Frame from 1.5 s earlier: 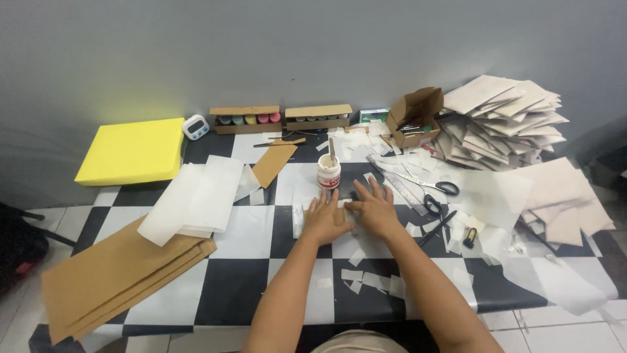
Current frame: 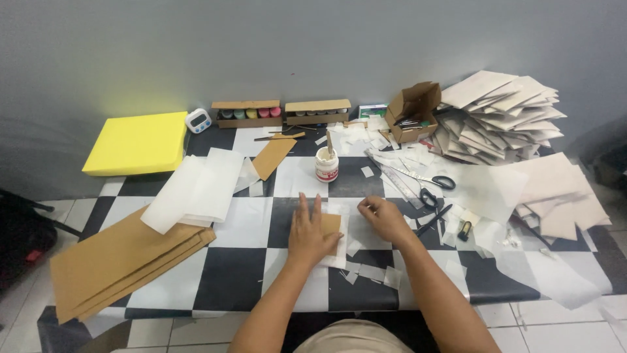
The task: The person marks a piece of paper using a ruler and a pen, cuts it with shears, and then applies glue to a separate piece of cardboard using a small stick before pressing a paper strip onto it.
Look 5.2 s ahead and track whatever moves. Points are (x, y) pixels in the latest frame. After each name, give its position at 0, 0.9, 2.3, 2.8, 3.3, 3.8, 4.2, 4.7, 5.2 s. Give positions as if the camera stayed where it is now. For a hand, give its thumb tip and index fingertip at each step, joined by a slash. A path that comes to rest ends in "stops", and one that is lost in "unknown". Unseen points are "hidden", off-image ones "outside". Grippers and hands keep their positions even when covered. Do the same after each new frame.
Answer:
paper-wrapped cardboard piece: (325, 233) (333, 208) stops
left hand: (341, 233)/(317, 195) (339, 213)/(335, 194) (340, 212)/(336, 193) (341, 210)/(337, 191) (342, 213)/(340, 193) (348, 216)/(340, 196) (347, 217)/(337, 194) (348, 220)/(338, 194) (345, 220)/(335, 190)
right hand: (360, 209)/(360, 208) (361, 193)/(359, 188) (347, 210)/(345, 202) (348, 210)/(343, 195) (342, 209)/(341, 195) (358, 206)/(343, 208) (352, 208)/(342, 206) (351, 200)/(345, 203) (389, 188)/(386, 177)

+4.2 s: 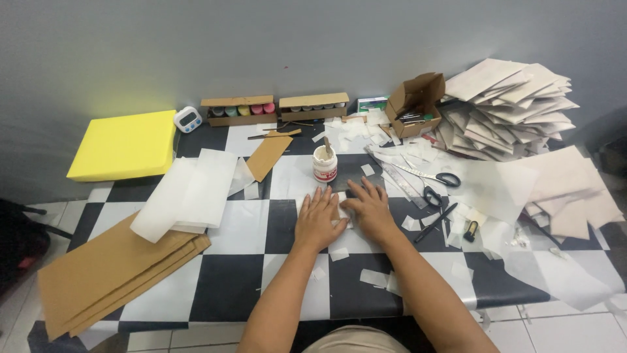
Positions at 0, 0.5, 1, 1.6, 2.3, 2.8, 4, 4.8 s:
metal ruler: (397, 176) (397, 176) (395, 178) (390, 181) (374, 210) (376, 208) (382, 206) (373, 193)
left hand: (347, 220)/(337, 195) (349, 224)/(337, 196) (346, 223)/(334, 191) (328, 207)/(322, 194) (326, 206)/(322, 194) (327, 208)/(322, 194) (364, 229)/(344, 197) (354, 222)/(326, 190)
right hand: (352, 210)/(342, 207) (351, 202)/(345, 204) (391, 187)/(387, 176) (397, 187)/(391, 176) (361, 213)/(371, 207) (365, 207)/(374, 203) (360, 206)/(373, 203) (362, 192)/(374, 192)

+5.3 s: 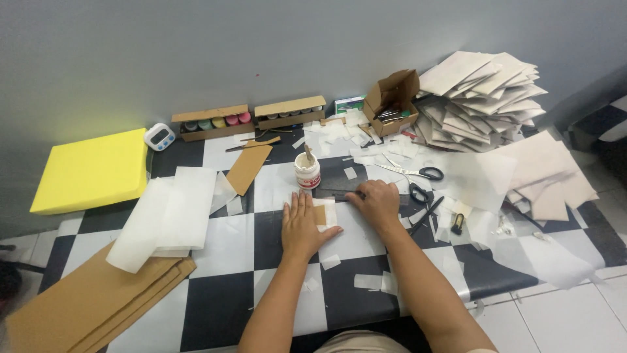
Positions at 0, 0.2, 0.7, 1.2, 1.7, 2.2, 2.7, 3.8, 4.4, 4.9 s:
paper-wrapped cardboard piece: (315, 216) (315, 215) (315, 216) (314, 217) (314, 215) (320, 228) (348, 178) (348, 149) (358, 164) (359, 159)
metal ruler: (359, 195) (357, 204) (358, 208) (357, 219) (374, 190) (396, 192) stops
black-handled shears: (409, 175) (409, 175) (409, 175) (409, 175) (409, 175) (409, 175) (409, 175) (412, 169) (412, 155) (418, 164)
left hand: (342, 227)/(309, 195) (342, 227)/(309, 195) (327, 206)/(304, 194) (320, 200)/(304, 194) (326, 203)/(305, 194) (290, 223)/(281, 196) (345, 189)/(344, 184) (349, 161)/(346, 151) (350, 171)/(348, 159) (351, 165)/(352, 154)
right hand: (347, 193)/(358, 192) (344, 204)/(355, 201) (347, 213)/(354, 210) (343, 224)/(352, 220) (367, 183)/(367, 181) (328, 237)/(337, 213) (375, 171)/(381, 160) (424, 182)/(421, 166) (407, 166)/(417, 154) (405, 171)/(407, 158)

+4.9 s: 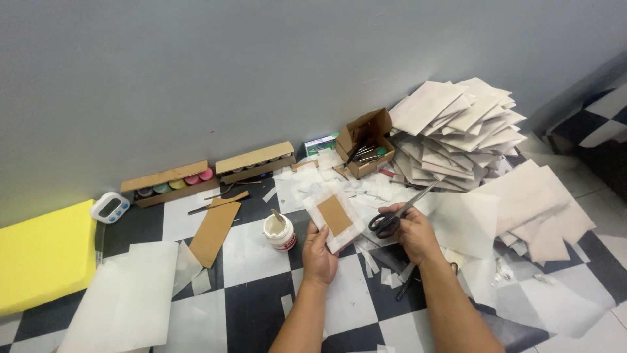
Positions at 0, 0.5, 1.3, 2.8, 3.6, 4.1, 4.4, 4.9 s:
paper-wrapped cardboard piece: (334, 215) (336, 210) (327, 210) (320, 210) (317, 210) (363, 238) (371, 265) (344, 235)
black-handled shears: (398, 214) (371, 220) (373, 230) (379, 233) (379, 229) (386, 210) (376, 237) (375, 224)
left hand: (326, 224)/(325, 210) (323, 227)/(323, 206) (330, 220)/(326, 214) (317, 220)/(316, 216) (317, 218)/(312, 213) (335, 233)/(348, 221) (351, 239)/(349, 218) (324, 225)/(328, 217)
right hand: (385, 224)/(385, 208) (344, 247)/(350, 227) (375, 240)/(384, 227) (385, 259)/(378, 234) (380, 253)/(376, 229) (369, 235)/(375, 212) (380, 261)/(371, 240) (387, 242)/(378, 217)

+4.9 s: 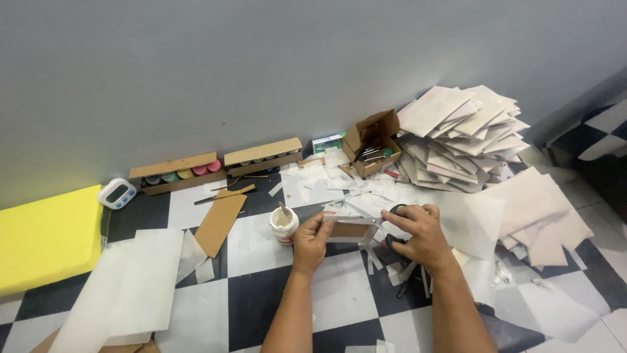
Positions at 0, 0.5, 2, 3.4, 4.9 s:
paper-wrapped cardboard piece: (349, 230) (343, 274) (290, 325) (314, 300) (335, 321)
black-handled shears: (379, 222) (363, 235) (343, 247) (360, 226) (365, 279)
left hand: (330, 220)/(334, 212) (329, 235)/(337, 225) (298, 251)/(306, 240) (328, 264)/(324, 246) (327, 259)/(333, 252)
right hand: (390, 239)/(383, 214) (374, 250)/(366, 228) (340, 267)/(339, 242) (342, 242)/(342, 228) (356, 316)/(361, 273)

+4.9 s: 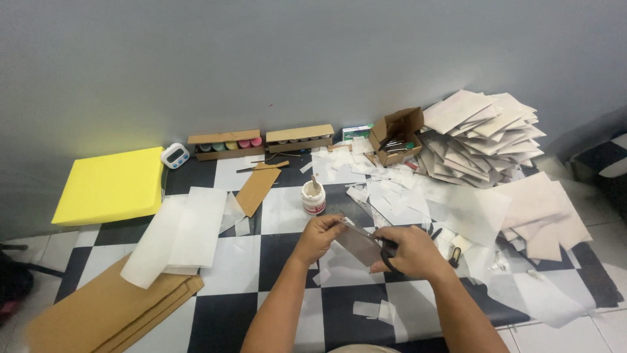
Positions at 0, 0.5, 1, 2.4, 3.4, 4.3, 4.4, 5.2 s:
paper-wrapped cardboard piece: (359, 244) (325, 279) (325, 279) (325, 279) (332, 276) (351, 251) (354, 251) (359, 255)
black-handled shears: (377, 243) (388, 218) (386, 222) (381, 223) (378, 216) (375, 241) (380, 243) (380, 245)
left hand: (347, 225)/(352, 221) (338, 214)/(343, 217) (338, 213)/(341, 217) (337, 226)/(344, 228) (335, 259)/(331, 247) (341, 228)/(346, 223) (340, 228)/(345, 224) (348, 231)/(351, 229)
right hand: (367, 270)/(374, 240) (396, 237)/(390, 207) (398, 242)/(389, 213) (369, 238)/(373, 222) (376, 234)/(380, 216) (363, 260)/(364, 225) (370, 261)/(374, 228) (372, 266)/(382, 249)

